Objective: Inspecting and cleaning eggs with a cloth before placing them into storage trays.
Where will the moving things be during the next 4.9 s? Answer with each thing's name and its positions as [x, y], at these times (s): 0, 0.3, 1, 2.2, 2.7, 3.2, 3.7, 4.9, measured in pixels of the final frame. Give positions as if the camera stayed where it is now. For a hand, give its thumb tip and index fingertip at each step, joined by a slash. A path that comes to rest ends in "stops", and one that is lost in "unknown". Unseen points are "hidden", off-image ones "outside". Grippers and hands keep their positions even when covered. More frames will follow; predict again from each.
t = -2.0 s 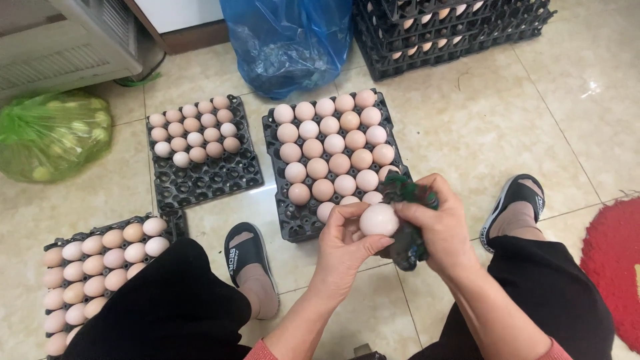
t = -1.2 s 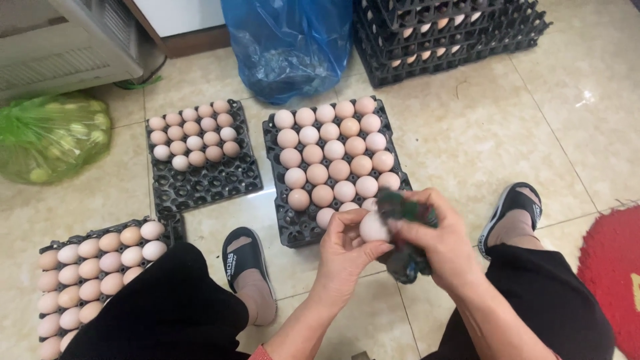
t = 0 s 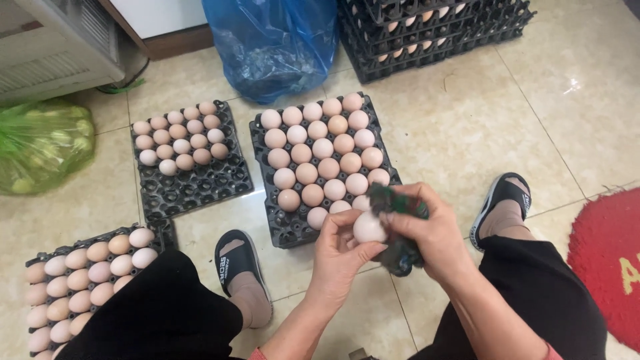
dark green plaid cloth: [399, 228] [397, 222] [397, 232] [393, 228] [416, 224] [399, 222] [403, 220] [491, 210]
pale pink egg: [369, 228] [372, 229] [371, 229] [368, 228] [364, 222] [367, 227] [370, 227] [317, 211]
left hand: [379, 251]/[361, 219] [385, 249]/[364, 220] [382, 247]/[364, 218] [374, 245]/[362, 217] [374, 241]/[338, 186] [373, 245]/[344, 189] [380, 245]/[332, 188] [301, 209]/[323, 204]
right hand: [390, 221]/[390, 196] [390, 211]/[395, 200] [388, 223]/[395, 207] [386, 222]/[395, 207] [417, 205]/[430, 197] [393, 208]/[403, 196] [399, 205]/[409, 195] [491, 196]/[511, 178]

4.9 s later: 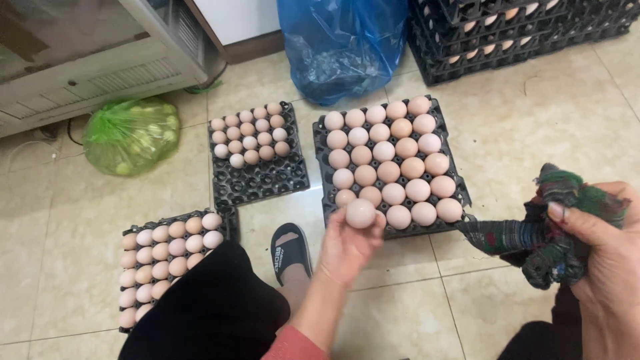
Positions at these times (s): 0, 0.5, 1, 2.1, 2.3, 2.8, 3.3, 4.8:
dark green plaid cloth: [555, 230] [542, 227] [419, 236] [230, 273] [226, 247] [503, 134] [523, 164] [577, 217]
pale pink egg: [360, 213] [345, 221] [388, 234] [388, 234] [388, 234] [388, 234] hidden hidden
black tray full of eggs: [171, 268] [171, 268] [171, 268] [98, 242] [101, 229] [314, 103] [382, 135] [399, 119]
brown egg: [130, 241] [130, 241] [130, 241] [58, 206] [41, 196] [243, 55] [312, 99] [322, 111]
whitish egg: [145, 237] [145, 237] [145, 237] [82, 202] [70, 191] [276, 52] [337, 95] [347, 102]
light pinkish-brown egg: [161, 233] [161, 233] [161, 233] [104, 200] [96, 185] [307, 45] [362, 90] [373, 99]
light brown egg: [177, 229] [177, 229] [177, 229] [143, 200] [134, 183] [341, 39] [389, 85] [399, 94]
tan egg: [194, 225] [194, 225] [194, 225] [164, 196] [160, 177] [375, 32] [417, 79] [425, 89]
left hand: [345, 209]/[366, 206] [356, 224]/[342, 208] [143, 259]/[146, 236] [86, 219]/[123, 222] [52, 207]/[100, 210] [214, 104]/[254, 123] [288, 134]/[314, 153] [328, 118]/[319, 110]
right hand: [556, 215]/[583, 197] [555, 208]/[551, 184] [408, 232]/[395, 183] [220, 244]/[224, 228] [190, 239]/[207, 211] [488, 114]/[455, 98] [510, 141]/[476, 135] [585, 208]/[563, 154]

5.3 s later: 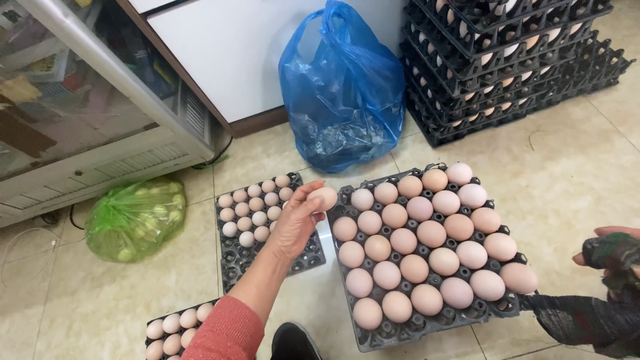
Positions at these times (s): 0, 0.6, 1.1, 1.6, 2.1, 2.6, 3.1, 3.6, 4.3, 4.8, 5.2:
dark green plaid cloth: [610, 301] [603, 301] [611, 308] [602, 308] [515, 267] [501, 261] [488, 259] [497, 255] [498, 255] [483, 260] [488, 259]
brown egg: [322, 199] [340, 202] [344, 207] stops
whitish egg: [362, 199] [362, 199] [356, 183] [360, 190] [415, 217] [467, 247] [461, 250] [469, 251] [465, 256] [451, 255] [457, 253]
left hand: [322, 201]/[322, 180] [347, 209]/[342, 188] [345, 184]/[354, 166] [361, 199]/[362, 167] [397, 205]/[416, 201] [450, 227]/[472, 231] [451, 229]/[468, 232] [454, 232]/[470, 233] [477, 280]/[462, 241] [468, 279]/[458, 243] [474, 278]/[461, 243]

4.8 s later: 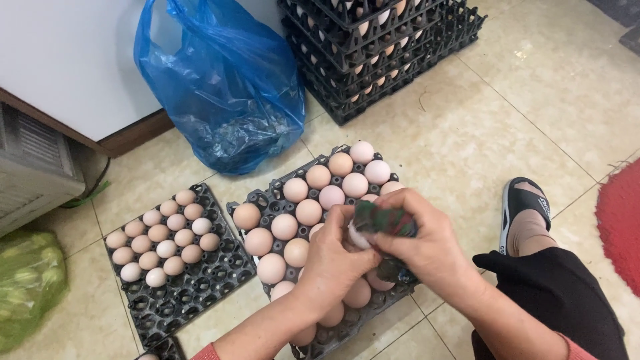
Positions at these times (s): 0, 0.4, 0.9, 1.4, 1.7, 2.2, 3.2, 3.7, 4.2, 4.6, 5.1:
dark green plaid cloth: [387, 232] [391, 230] [387, 231] [417, 221] [423, 226] [428, 227] [439, 218] [457, 209] [452, 204] [446, 205] [447, 207]
whitish egg: [359, 235] [364, 232] [359, 234] [370, 228] [366, 226] [365, 225] [334, 217] [283, 199] [271, 199] hidden hidden
light pinkish-brown egg: [295, 189] [295, 189] [295, 189] [295, 189] [295, 189] [295, 189] [295, 189] [295, 189] [295, 189] [298, 185] [284, 174]
left hand: [377, 254]/[365, 220] [382, 252]/[367, 220] [379, 252]/[366, 218] [379, 254]/[366, 210] [371, 250]/[360, 208] [374, 251]/[367, 202] [312, 203]/[355, 212] [283, 203]/[287, 189] [274, 209]/[268, 186] [295, 195]/[299, 174] [264, 174]/[282, 157]
right hand: [377, 234]/[381, 213] [381, 232]/[386, 211] [378, 235]/[383, 211] [407, 201]/[417, 183] [427, 202]/[419, 182] [427, 204]/[426, 182] [440, 192]/[434, 172] [464, 183]/[456, 160] [461, 180]/[450, 158] [455, 180]/[446, 158] [455, 182]/[445, 160]

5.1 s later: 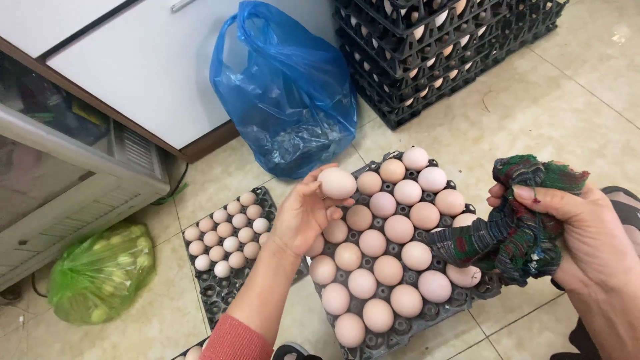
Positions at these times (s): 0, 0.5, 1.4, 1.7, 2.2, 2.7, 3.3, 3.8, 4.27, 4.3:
dark green plaid cloth: [515, 224] [515, 230] [513, 232] [515, 234] [516, 236] [512, 236] [518, 236] [524, 237] [539, 239] [540, 239]
light pinkish-brown egg: [337, 183] [348, 194] [349, 188] hidden hidden hidden hidden hidden hidden hidden
light brown egg: [369, 183] [369, 183] [369, 183] [373, 183] [370, 176] [353, 180] [371, 179] hidden hidden hidden
tan egg: [392, 170] [392, 170] [392, 170] [392, 170] [392, 170] [392, 170] [392, 170] [396, 169] [417, 166] [423, 169]
left hand: [317, 181]/[334, 164] [348, 217]/[343, 177] [348, 202]/[349, 176] [368, 194]/[368, 172] [354, 168]/[361, 159] [327, 161]/[362, 181] [363, 195]/[373, 151] [396, 179]/[394, 160] [389, 165]/[399, 156] [393, 165]/[407, 161]
right hand: [526, 197]/[513, 172] [520, 202]/[505, 179] [518, 207]/[513, 182] [520, 209]/[524, 181] [524, 211]/[534, 179] [520, 210]/[522, 184] [523, 209]/[522, 187] [530, 213]/[531, 187] [545, 212]/[549, 183] [545, 212]/[550, 182]

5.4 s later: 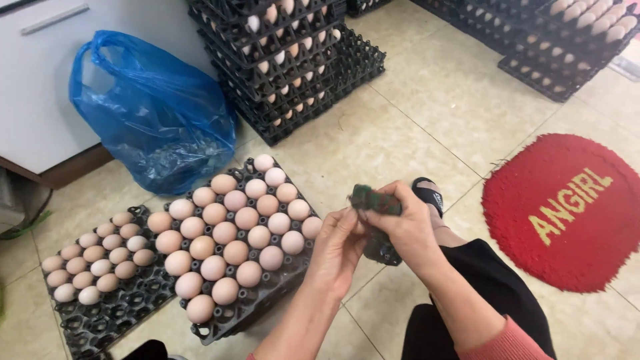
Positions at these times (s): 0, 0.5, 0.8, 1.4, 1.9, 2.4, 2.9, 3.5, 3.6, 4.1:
dark green plaid cloth: [377, 222] [391, 219] [376, 222] [359, 230] [375, 219] [360, 228] [357, 228] [376, 221] [356, 232] [361, 229]
tan egg: [358, 220] [369, 223] [352, 226] [330, 235] [337, 227] [331, 226] [334, 230] [337, 231] [338, 241] [339, 238]
left hand: [350, 215]/[355, 213] [354, 219]/[363, 217] [341, 222]/[356, 215] [323, 224]/[332, 228] [325, 226]/[332, 217] [321, 225]/[328, 219] [324, 227]/[330, 224] [317, 222]/[339, 219] [323, 223]/[340, 223] [326, 226]/[347, 229]
right hand: [370, 214]/[375, 199] [384, 203]/[390, 194] [371, 207]/[377, 195] [350, 227]/[348, 208] [368, 204]/[376, 190] [348, 223]/[353, 202] [346, 221]/[354, 207] [369, 219]/[368, 190] [349, 230]/[352, 210] [350, 222]/[357, 210]

